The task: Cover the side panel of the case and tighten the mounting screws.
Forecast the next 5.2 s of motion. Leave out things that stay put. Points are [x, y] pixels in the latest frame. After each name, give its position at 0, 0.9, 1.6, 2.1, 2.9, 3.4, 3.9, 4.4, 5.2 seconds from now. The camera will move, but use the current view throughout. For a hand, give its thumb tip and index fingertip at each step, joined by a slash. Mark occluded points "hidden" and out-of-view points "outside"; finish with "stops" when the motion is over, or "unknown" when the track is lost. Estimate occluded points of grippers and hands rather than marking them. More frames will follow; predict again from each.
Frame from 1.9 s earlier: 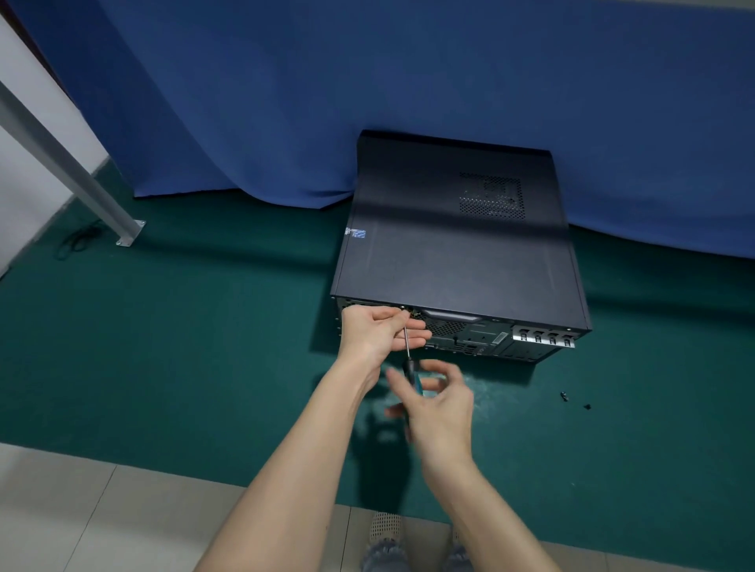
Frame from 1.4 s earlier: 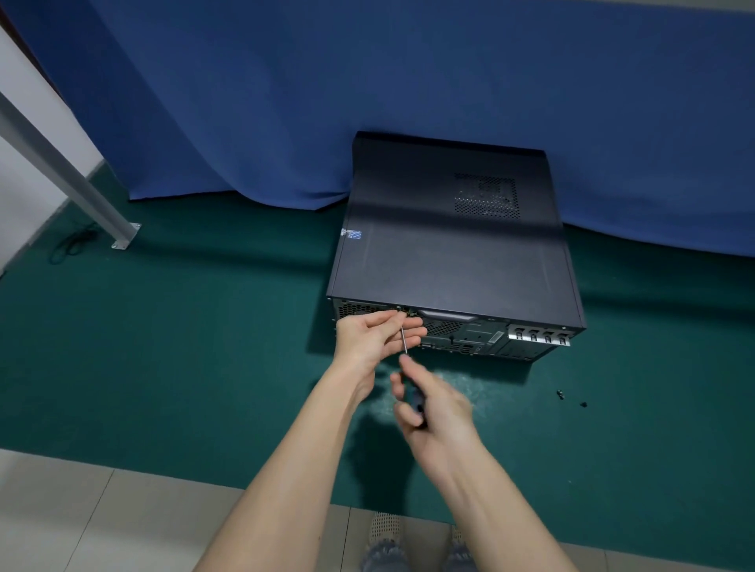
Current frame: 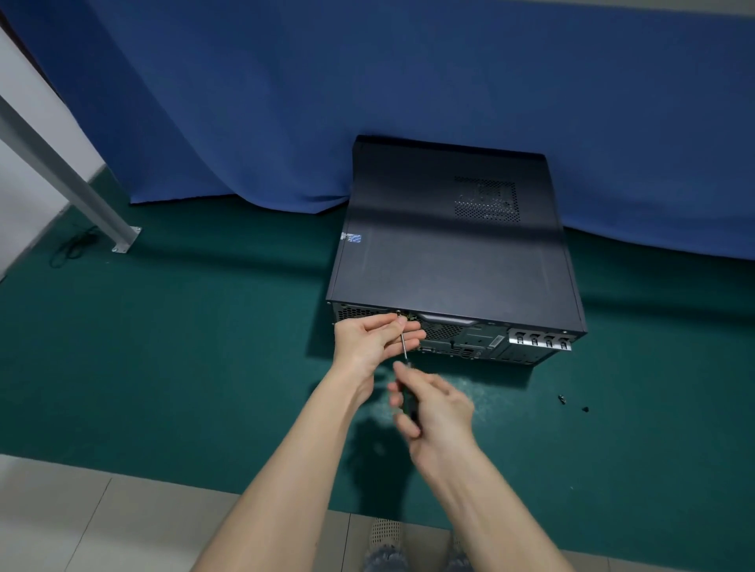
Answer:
screwdriver with black and teal handle: [407, 370] [593, 413] [598, 393] [529, 363] [398, 341] [392, 353] [387, 357] [383, 361] [380, 361]
small black screw: [399, 313] hidden hidden [495, 355] [346, 309] [346, 308] [347, 308] hidden hidden
left hand: [406, 321]/[404, 320] [438, 360]/[438, 369] [499, 400]/[500, 393] [487, 365]/[500, 362] [341, 312]/[341, 313] [338, 314]/[340, 314] [338, 311]/[340, 312] [341, 314]/[343, 316] [353, 313]/[351, 315]
right hand: [393, 370]/[406, 378] [567, 413]/[581, 425] [567, 394]/[577, 402] [492, 355]/[495, 363] [377, 339]/[374, 351] [370, 349]/[368, 363] [365, 353]/[363, 369] [363, 358]/[362, 376] [363, 361]/[361, 379]

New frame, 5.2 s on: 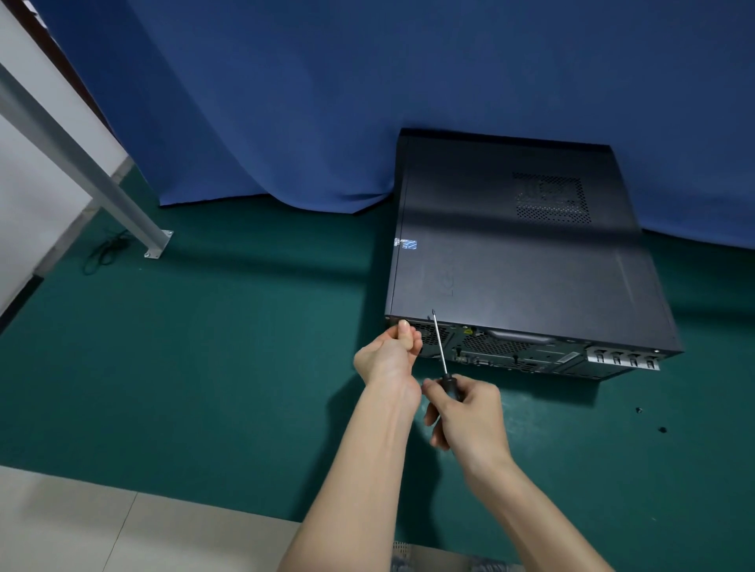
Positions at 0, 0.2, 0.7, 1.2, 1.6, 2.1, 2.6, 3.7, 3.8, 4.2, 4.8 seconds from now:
screwdriver with black and teal handle: [448, 384] [444, 393] [434, 398] [429, 390] [425, 388] [416, 386] [420, 394] [408, 392] [408, 395] [412, 393] [413, 379]
left hand: [412, 328]/[412, 331] [411, 326]/[411, 331] [411, 336]/[415, 333] [413, 337]/[418, 333] [409, 328]/[418, 333] [411, 334]/[424, 340] [408, 332]/[414, 336] [408, 337]/[425, 337] [403, 337]/[419, 339] [402, 333]/[415, 337] [397, 322]/[406, 261]
right hand: [428, 384]/[428, 404] [425, 394]/[424, 414] [417, 403]/[417, 419] [412, 388]/[416, 406] [397, 389]/[388, 407] [402, 372]/[391, 411] [400, 387]/[402, 414] [400, 372]/[385, 390] [389, 380]/[383, 400] [389, 384]/[394, 403] [393, 371]/[405, 390]

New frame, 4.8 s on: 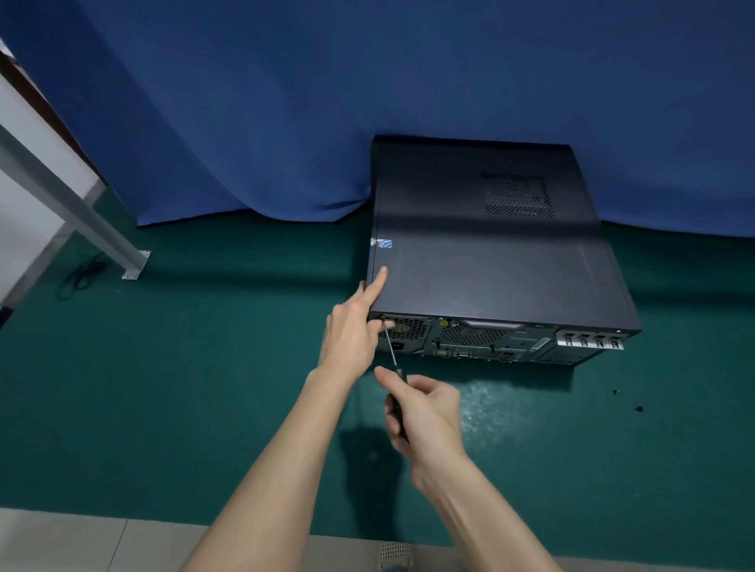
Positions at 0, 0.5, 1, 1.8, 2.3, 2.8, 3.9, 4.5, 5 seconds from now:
left hand: [381, 323]/[385, 264] [370, 319]/[381, 269] stops
right hand: [379, 369]/[392, 387] [395, 361]/[373, 377] [387, 378]/[400, 396] [377, 367]/[401, 380] [388, 376]/[411, 390] [390, 379]/[410, 397] [391, 376]/[409, 395] [394, 373]/[410, 391] [388, 353]/[378, 374]

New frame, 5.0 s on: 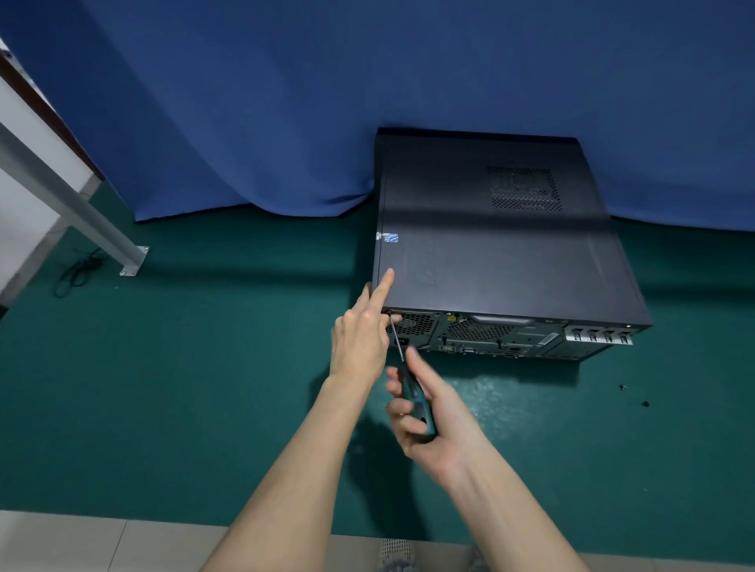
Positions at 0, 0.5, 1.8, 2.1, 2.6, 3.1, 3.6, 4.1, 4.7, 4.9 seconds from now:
screwdriver with black and teal handle: [405, 370] [407, 371] [575, 361] [676, 380] [643, 374] [736, 305] [591, 342] [491, 381] [440, 400] [443, 402]
small black screw: [623, 387] [623, 387] [623, 387] hidden hidden hidden [547, 366] [457, 393] [378, 344] [379, 343]
left hand: [376, 312]/[388, 264] [378, 312]/[386, 264] [405, 306]/[407, 277] [525, 307]/[519, 290] [564, 301]/[563, 288] [634, 323]/[635, 319] [554, 373]/[565, 366] [455, 402]/[457, 404] [369, 356]/[375, 348] [372, 354]/[375, 347]
right hand: [398, 351]/[387, 372] [397, 363]/[399, 401] [550, 357]/[552, 382] [652, 391]/[656, 391] [619, 385]/[633, 387] [682, 312]/[698, 313] [552, 373]/[561, 356] [459, 386]/[466, 398] [429, 408]/[438, 410] [431, 409]/[440, 413]

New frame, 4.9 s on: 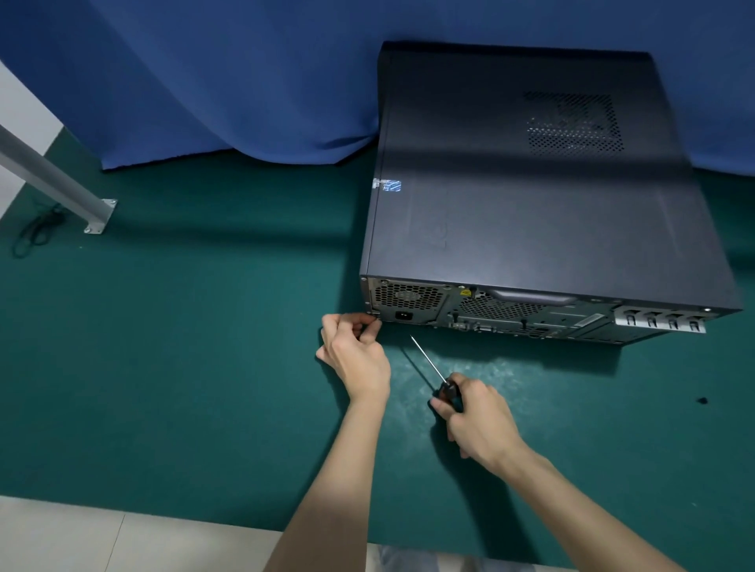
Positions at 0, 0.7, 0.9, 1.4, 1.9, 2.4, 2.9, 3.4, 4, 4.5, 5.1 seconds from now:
screwdriver with black and teal handle: [449, 390] [433, 388] [420, 381] [407, 370] [401, 373] [383, 372] [375, 381] [376, 379] [384, 379] [375, 384] [375, 381]
left hand: [368, 331]/[371, 323] [367, 326]/[376, 325] [367, 342]/[373, 326] [369, 329]/[372, 320] [369, 331]/[373, 320] [378, 324]/[388, 328] [378, 328]/[382, 331] [386, 323]/[380, 326] [388, 326]/[393, 337] [377, 373]/[389, 352] [393, 385]/[380, 342]
right hand: [436, 397]/[446, 403] [414, 388]/[427, 402] [405, 374]/[411, 394] [391, 362]/[396, 382] [388, 364]/[388, 382] [375, 362]/[362, 380] [354, 390]/[362, 396] [365, 389]/[371, 397] [365, 387]/[381, 395] [359, 418]/[361, 424] [349, 402]/[370, 418]

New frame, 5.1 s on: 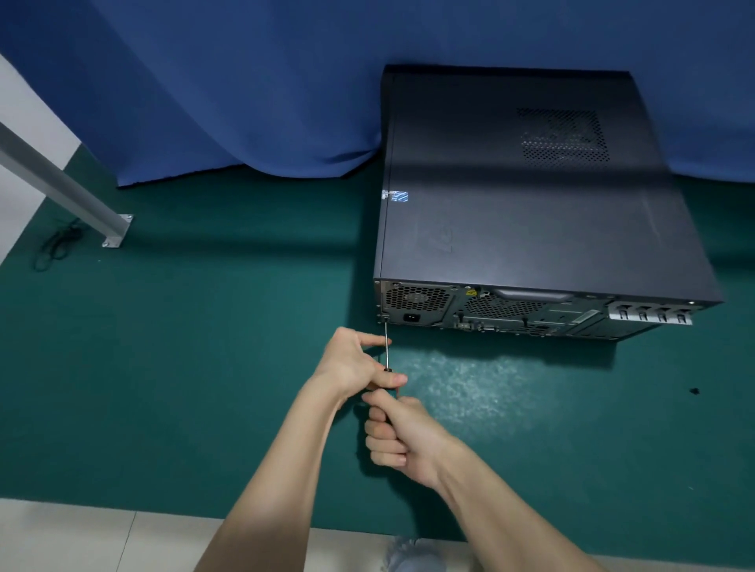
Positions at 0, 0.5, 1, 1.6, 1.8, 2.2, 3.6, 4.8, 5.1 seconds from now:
screwdriver with black and teal handle: [388, 380] [397, 373] [395, 369] [406, 372] [481, 387] [712, 391] [600, 322] [521, 304] [520, 308]
small black screw: [695, 390] [695, 390] [695, 390] [695, 390] [695, 390] hidden [556, 350] [460, 291] [457, 290]
left hand: [405, 384]/[391, 344] [396, 370]/[398, 348] [401, 367]/[400, 349] [412, 344]/[403, 344] [417, 344]/[418, 365] [561, 391]/[557, 400] [548, 352]/[555, 347] [449, 299]/[451, 298] [444, 300]/[446, 298]
right hand: [364, 400]/[385, 414] [378, 394]/[394, 402] [372, 393]/[391, 401] [384, 395]/[408, 405] [458, 396]/[478, 426] [698, 403]/[703, 402] [554, 350]/[562, 354] [488, 316]/[487, 298] [490, 320]/[487, 300]

